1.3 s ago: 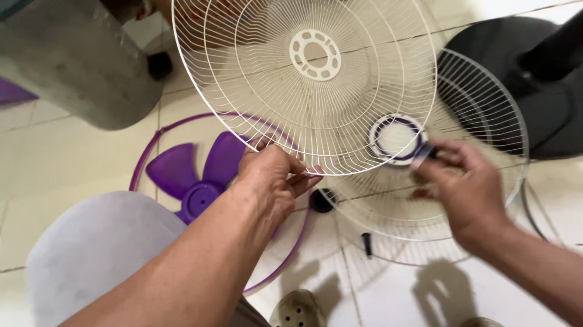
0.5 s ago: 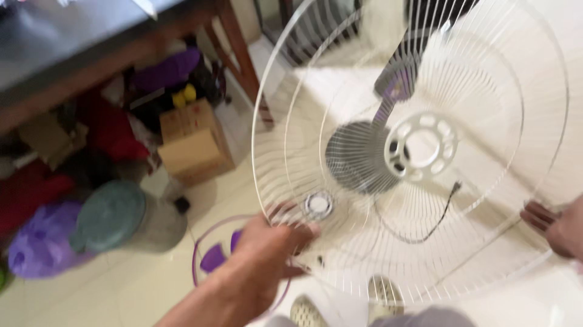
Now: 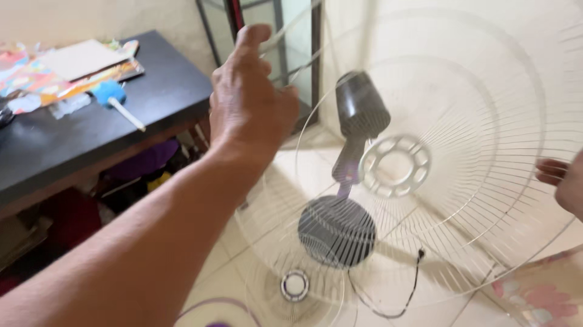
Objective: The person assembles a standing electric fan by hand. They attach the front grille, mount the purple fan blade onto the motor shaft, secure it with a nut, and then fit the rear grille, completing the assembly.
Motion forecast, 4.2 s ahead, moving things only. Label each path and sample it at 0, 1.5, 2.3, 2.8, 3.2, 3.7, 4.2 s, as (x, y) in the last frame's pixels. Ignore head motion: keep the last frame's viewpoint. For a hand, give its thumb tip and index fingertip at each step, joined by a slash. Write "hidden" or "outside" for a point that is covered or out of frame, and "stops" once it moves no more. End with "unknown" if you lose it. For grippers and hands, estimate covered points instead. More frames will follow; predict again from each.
white wire rear grille with open hub: (395, 166) (389, 127) (383, 114) (386, 118) (386, 118) (392, 109) (391, 104)
black grille lock nut: hidden (420, 148) (404, 166) (404, 167) (406, 167) (404, 169) (393, 146)
left hand: (289, 90)/(269, 30) (358, 78)/(373, 71) (360, 75)/(387, 53) (380, 68)/(407, 48) (387, 68)/(415, 46) (389, 70)/(428, 40) (386, 68)/(423, 33)
right hand: (580, 107)/(541, 133) (410, 148)/(420, 150) (399, 162)/(405, 168) (399, 164)/(407, 170) (399, 164)/(408, 169) (400, 164)/(407, 171) (386, 146)/(394, 151)

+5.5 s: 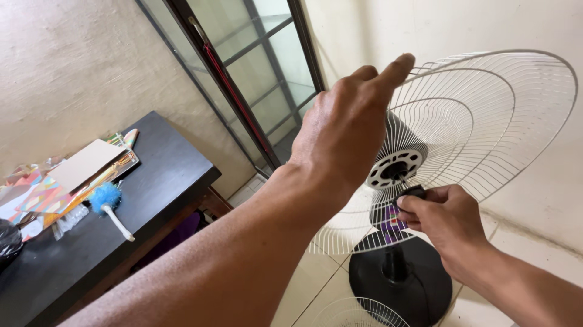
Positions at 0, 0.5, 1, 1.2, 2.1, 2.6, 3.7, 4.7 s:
white wire rear grille with open hub: (395, 169) (396, 156) (387, 153) (381, 155) (381, 147) (385, 149) (365, 172) (338, 199)
black grille lock nut: (412, 194) (412, 184) (396, 162) (397, 162) (395, 157) (394, 157) (400, 159) (396, 185)
left hand: (364, 104)/(407, 55) (357, 108)/(405, 46) (357, 110)/(396, 47) (359, 109)/(393, 47) (346, 106)/(386, 42) (341, 96)/(382, 42) (306, 161)/(300, 124) (276, 216)/(296, 176)
right hand: (403, 200)/(419, 200) (403, 188)/(423, 187) (407, 159)/(405, 167) (420, 151)/(401, 169) (396, 152)/(391, 158) (398, 148)/(401, 154) (420, 165)/(396, 177) (403, 185)/(400, 188)

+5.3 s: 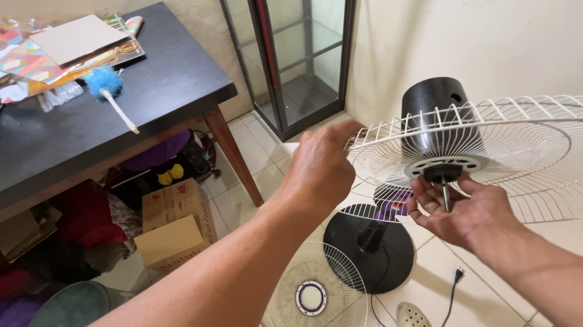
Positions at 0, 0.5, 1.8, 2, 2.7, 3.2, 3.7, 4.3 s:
white wire rear grille with open hub: (444, 166) (440, 165) (460, 195) stops
left hand: (336, 163)/(366, 129) (330, 165)/(360, 131) outside/(253, 319) outside outside outside outside outside
right hand: (462, 187)/(435, 183) (460, 177)/(444, 181) outside outside outside outside outside outside

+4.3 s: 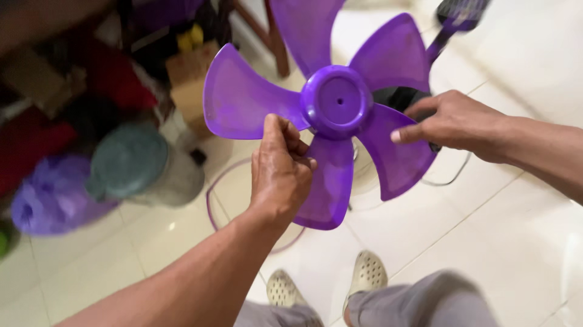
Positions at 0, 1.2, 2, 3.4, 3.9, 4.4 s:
purple fan blade: (337, 102) outside outside outside outside outside
black blade cap nut: (435, 146) outside hidden outside outside outside
left hand: (298, 159)/(297, 139) outside outside outside outside outside
right hand: (392, 142)/(406, 118) outside outside outside outside outside

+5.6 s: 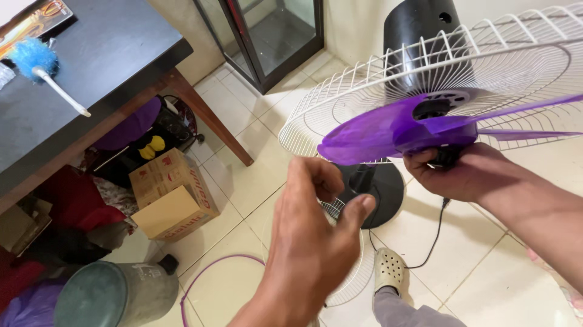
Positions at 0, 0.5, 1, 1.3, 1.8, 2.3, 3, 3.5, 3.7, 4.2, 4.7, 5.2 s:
white wire rear grille with open hub: (435, 102) (435, 102) (435, 102) (426, 99) (436, 84) (425, 95) (416, 101) (419, 102) (418, 106) (419, 89) stops
purple fan blade: (435, 134) (418, 134) (426, 133) (433, 124) (429, 118) (436, 147) (428, 152) (429, 142) (429, 123) (427, 115) (433, 111) (432, 111)
black blade cap nut: (444, 157) (436, 187) (428, 170) (437, 157) (450, 142) (450, 175) (441, 178) (447, 165) (446, 145) (443, 139) (443, 155) (433, 134)
left hand: (369, 192)/(327, 156) (403, 142)/(370, 110) (410, 89)/(377, 30) (388, 46)/(394, 33) (372, 34)/(399, 13) (367, 30)/(397, 10) (367, 56)/(388, 33) (376, 56)/(393, 43) (382, 63)/(394, 50) (434, 135)/(399, 107) (422, 98)/(408, 111) (428, 95)/(417, 100)
right hand: (430, 128)/(429, 126) (429, 176)/(423, 171) (437, 130)/(415, 136) (453, 115)/(433, 114) (462, 102)/(455, 100) (474, 137)/(430, 153) (464, 135)/(413, 151) (456, 124)/(414, 137) (466, 105)/(419, 126) (476, 101)/(428, 113) (465, 148)/(454, 149) (436, 135)/(426, 123)

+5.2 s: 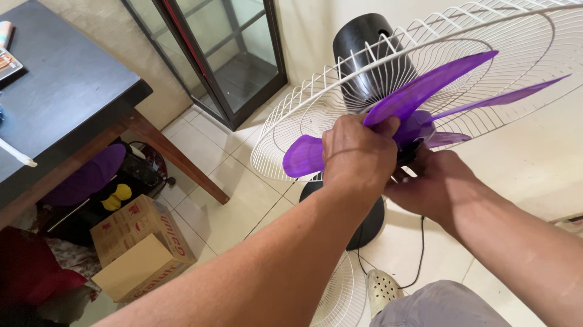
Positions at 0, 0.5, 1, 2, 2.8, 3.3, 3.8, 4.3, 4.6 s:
black blade cap nut: (408, 153) (405, 160) (406, 150) (408, 146) (401, 147) (403, 146) (393, 144) (392, 148) (391, 153)
left hand: (395, 114)/(385, 120) (392, 115)/(384, 122) (391, 117)/(385, 128) (393, 114)/(386, 125) (390, 113)/(381, 124) (388, 117)/(377, 134) (370, 118)/(360, 129) (369, 124)/(359, 136) (372, 128)/(359, 141)
right hand: (411, 153)/(399, 143) (412, 156)/(402, 154) (412, 154)/(408, 150) (400, 152)/(397, 141) (460, 162)/(445, 149) (409, 144)/(402, 142) (408, 150)/(395, 149) (405, 146)/(395, 150) (405, 152)/(393, 152)

